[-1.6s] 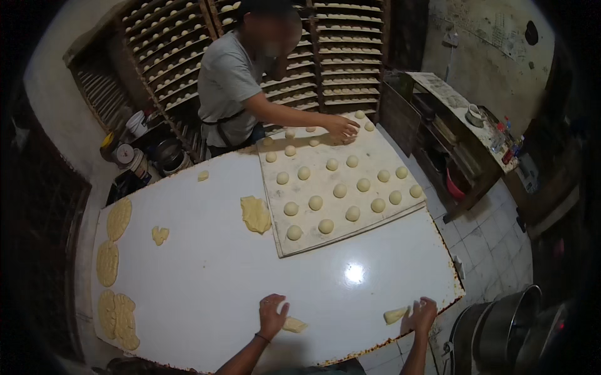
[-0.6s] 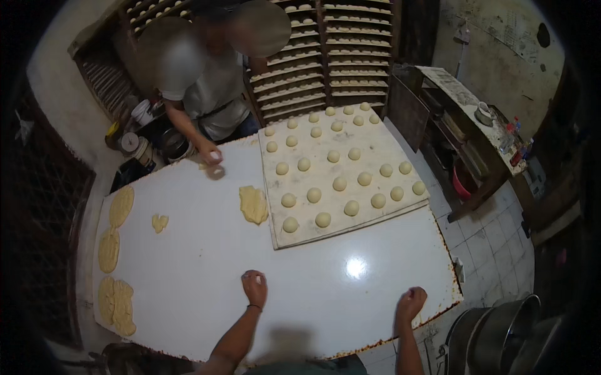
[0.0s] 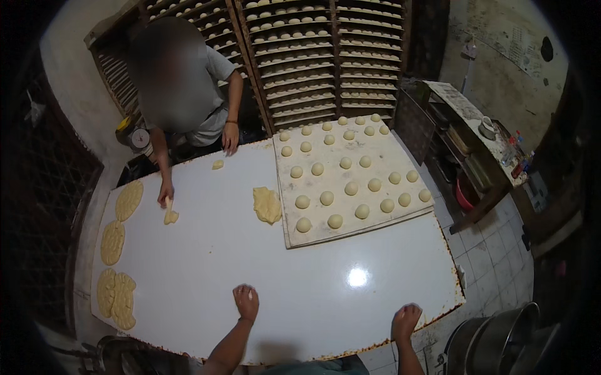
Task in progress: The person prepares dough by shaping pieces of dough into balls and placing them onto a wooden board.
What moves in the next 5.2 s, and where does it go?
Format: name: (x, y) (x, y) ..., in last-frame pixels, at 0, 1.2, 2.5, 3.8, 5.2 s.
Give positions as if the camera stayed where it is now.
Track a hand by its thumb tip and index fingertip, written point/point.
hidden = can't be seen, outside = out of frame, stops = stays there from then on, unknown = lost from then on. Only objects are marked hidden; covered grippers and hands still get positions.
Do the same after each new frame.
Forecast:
dough ball: (249, 295) (277, 270) hidden (385, 157) (385, 157)
dough ball: hidden (409, 163) hidden (398, 154) (398, 154)
dough ball: hidden hidden hidden (280, 316) (233, 295)
left hand: (258, 291)/(257, 292) (275, 269)/(271, 267) (217, 339)/(219, 335) (275, 312)/(273, 306) (244, 293)/(244, 295)
right hand: (401, 308)/(400, 310) (407, 170)/(408, 160) (352, 206)/(343, 208) (392, 313)/(393, 312) (392, 304)/(391, 304)

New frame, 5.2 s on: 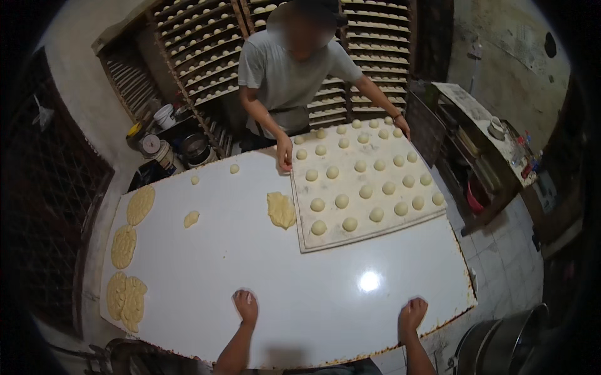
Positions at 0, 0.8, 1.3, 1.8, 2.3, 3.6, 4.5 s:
dough ball: (248, 299) (269, 320) (236, 307) (268, 280) (316, 237) stops
dough ball: hidden hidden (391, 328) (347, 231) stops
dough ball: hidden hidden hidden hidden hidden (248, 324) (312, 312)
left hand: (259, 298)/(258, 299) (267, 314)/(265, 315) (246, 307)/(245, 308) (276, 280)/(268, 274) (298, 275)/(285, 257) (251, 327)/(247, 310) (312, 308)/(307, 308)
right hand: (405, 307)/(405, 307) (382, 322)/(382, 323) (389, 324)/(394, 319) (347, 244)/(351, 226) (363, 286)/(364, 281) (261, 319)/(267, 312) (378, 316)/(382, 314)

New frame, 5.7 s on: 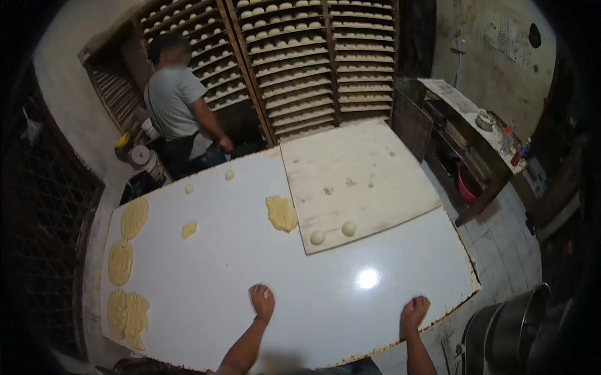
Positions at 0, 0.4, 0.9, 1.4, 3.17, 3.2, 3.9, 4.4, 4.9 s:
dough ball: (266, 294) (273, 301) (251, 320) (376, 218) stops
dough ball: hidden hidden (415, 239) (398, 211) stops
dough ball: hidden hidden hidden hidden (267, 338) (273, 338) (296, 297) (317, 308) (276, 293)
dough ball: hidden hidden hidden hidden (281, 334) (289, 334) (418, 314) hidden hidden
left hand: (275, 295)/(274, 297) (273, 300)/(273, 301) (255, 317)/(251, 316) (380, 232)/(379, 220) (282, 338)/(278, 318) (286, 336)/(284, 317) (308, 302)/(305, 298) (319, 306)/(315, 307) (285, 290)/(284, 291)
right hand: (408, 308)/(407, 309) (391, 315)/(394, 312) (411, 246)/(414, 236) (410, 240)/(416, 226) (284, 333)/(283, 327) (293, 333)/(293, 327) (412, 311)/(414, 307) (405, 306)/(406, 307) (416, 302)/(416, 301)

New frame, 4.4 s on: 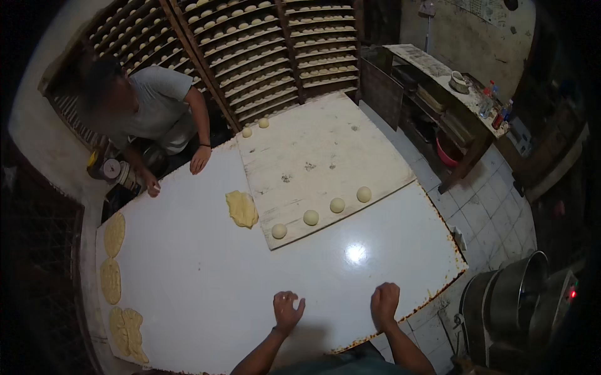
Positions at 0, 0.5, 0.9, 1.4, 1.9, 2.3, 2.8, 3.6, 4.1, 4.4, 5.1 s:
dough ball: (290, 302) (247, 292) (254, 284) (239, 302) (250, 287) (383, 173) (383, 180) stops
dough ball: hidden hidden hidden (378, 314) (410, 180) (403, 170) stops
dough ball: hidden hidden hidden hidden hidden hidden hidden hidden (191, 340) (245, 334) (296, 318)
dough ball: hidden hidden hidden hidden hidden hidden hidden hidden (199, 338) (253, 323) (377, 308)
left hand: (293, 299)/(289, 301) (257, 287)/(256, 288) (262, 283)/(261, 283) (246, 294)/(245, 296) (252, 281)/(248, 279) (386, 191)/(385, 177) (361, 203)/(362, 190) (152, 340)/(151, 344) (192, 343)/(185, 339) (242, 335)/(232, 311) (294, 305)/(285, 296)
right hand: (384, 292)/(385, 293) (395, 287)/(395, 286) (388, 285)/(388, 285) (379, 312)/(382, 307) (405, 188)/(410, 174) (415, 187)/(420, 171) (453, 224)/(451, 220) (275, 273)/(275, 268) (246, 308)/(248, 302) (241, 326)/(243, 320) (398, 290)/(402, 284)

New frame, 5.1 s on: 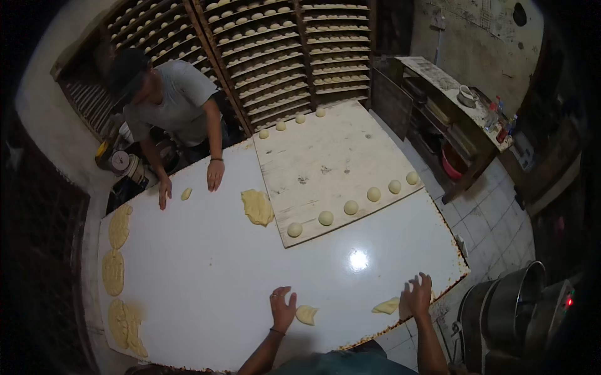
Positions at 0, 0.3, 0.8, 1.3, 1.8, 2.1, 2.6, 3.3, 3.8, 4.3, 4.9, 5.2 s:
dough ball: (306, 315) (283, 292) (298, 309) (256, 305) (273, 313) (267, 309) (240, 311) (237, 317) (259, 263) (285, 203) stops
dough ball: (386, 306) (405, 285) hidden hidden hidden hidden hidden (317, 195) stops
dough ball: hidden hidden hidden hidden hidden hidden hidden hidden hidden hidden (147, 322) (224, 339)
left hand: (305, 301)/(297, 293) (295, 295)/(292, 296) (297, 304)/(294, 303) (263, 297)/(263, 299) (273, 308)/(271, 308) (266, 304)/(266, 306) (247, 305)/(246, 305) (240, 311)/(236, 308) (296, 210)/(291, 197) (180, 322)/(178, 320) (155, 313)/(151, 316) (240, 342)/(231, 331)
right hand: (406, 289)/(409, 284) (397, 285)/(400, 282) (383, 287)/(386, 286) (403, 283)/(404, 283) (384, 301)/(385, 302) (382, 300)/(383, 302) (390, 296)/(392, 297) (319, 205)/(318, 190) (378, 234)/(381, 225) (295, 259)/(295, 253) (243, 287)/(247, 283) (238, 321)/(243, 314)

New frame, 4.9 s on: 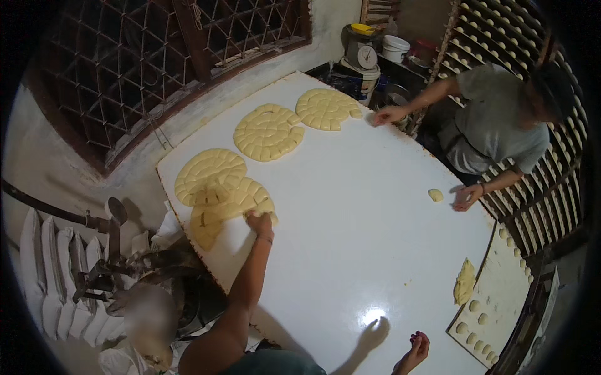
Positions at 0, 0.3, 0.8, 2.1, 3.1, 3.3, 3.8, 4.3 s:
dough ball: (254, 215) (338, 342) (384, 363) (375, 335) (355, 320) (372, 327) (484, 329) (497, 330)
dough ball: hidden (345, 340) outside outside outside outside (493, 335) (493, 335)
left hand: (272, 217)/(261, 211) (338, 350)/(343, 336) (388, 355)/(392, 349) (378, 328)/(378, 329) (357, 315)/(354, 313) (367, 318)/(367, 316) (475, 331)/(481, 321) (456, 349)/(462, 338)
right hand: (419, 338)/(418, 334) (370, 343)/(372, 336) outside outside outside outside (490, 342)/(501, 337) outside

